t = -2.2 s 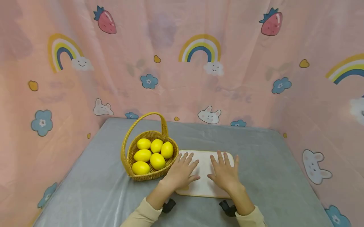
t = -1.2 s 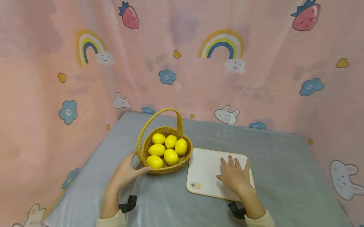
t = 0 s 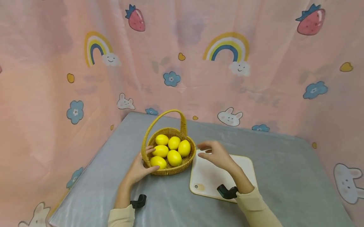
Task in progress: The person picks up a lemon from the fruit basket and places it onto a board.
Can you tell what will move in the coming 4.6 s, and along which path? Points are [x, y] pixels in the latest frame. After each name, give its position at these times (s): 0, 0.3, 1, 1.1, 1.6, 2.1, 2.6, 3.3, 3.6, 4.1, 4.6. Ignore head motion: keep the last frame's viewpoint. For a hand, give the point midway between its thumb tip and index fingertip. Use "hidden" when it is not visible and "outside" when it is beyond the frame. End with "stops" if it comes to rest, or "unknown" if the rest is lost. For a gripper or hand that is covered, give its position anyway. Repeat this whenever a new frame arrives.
yellow lemon: [175, 158] [175, 158] [175, 158] [175, 158] [174, 161] [175, 162] [177, 159] [207, 153] [231, 157] [245, 163] [247, 166]
right hand: [203, 150] [193, 142] [176, 148] [175, 148] [173, 156] [172, 161] [175, 158] [206, 150] [229, 152] [243, 158] [245, 159]

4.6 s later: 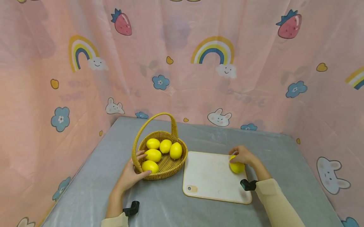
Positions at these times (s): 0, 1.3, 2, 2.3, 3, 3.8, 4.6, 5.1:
yellow lemon: [176, 151] [176, 151] [176, 151] [176, 151] [176, 151] [176, 151] [171, 158] [170, 161]
right hand: [235, 158] [219, 148] [201, 143] [194, 142] [177, 142] [170, 149] [172, 159] [174, 162]

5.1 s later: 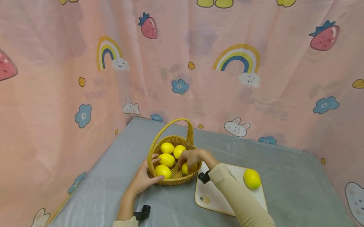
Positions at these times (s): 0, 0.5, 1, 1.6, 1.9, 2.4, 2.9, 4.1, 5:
yellow lemon: [189, 168] [188, 169] [191, 165] [199, 162] [201, 162] [205, 162] [218, 164] [237, 176] [238, 177]
right hand: [188, 169] [188, 170] [189, 165] [196, 161] [199, 160] [202, 160] [215, 161] [233, 171] [233, 173]

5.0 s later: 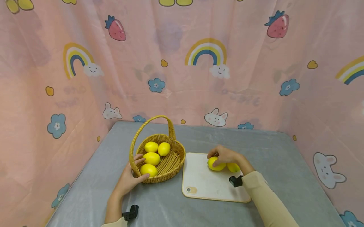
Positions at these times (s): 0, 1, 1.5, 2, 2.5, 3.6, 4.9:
yellow lemon: [164, 149] [164, 149] [164, 149] [164, 149] [164, 149] [164, 150] [174, 162]
right hand: [214, 161] [211, 152] [199, 146] [183, 143] [171, 142] [162, 146] [172, 162]

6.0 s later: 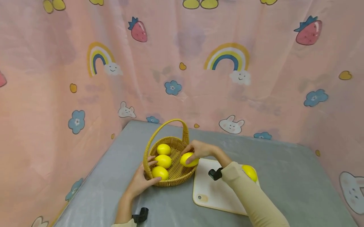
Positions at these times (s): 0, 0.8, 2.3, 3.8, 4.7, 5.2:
yellow lemon: [189, 160] [207, 162] [212, 169] stops
right hand: [188, 159] [206, 160] [207, 166] [205, 155] [176, 155] [168, 163]

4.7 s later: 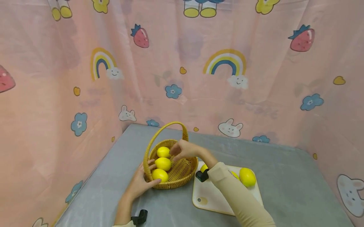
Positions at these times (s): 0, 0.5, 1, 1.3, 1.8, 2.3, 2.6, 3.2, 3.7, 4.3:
yellow lemon: [160, 176] [160, 176] [160, 176] [161, 176] [161, 176] [163, 177] [164, 177] [170, 175] [177, 171] [200, 171]
right hand: [176, 156] [168, 165] [163, 167] [163, 172] [163, 174] [163, 176] [163, 176] [169, 175] [175, 170] [200, 172]

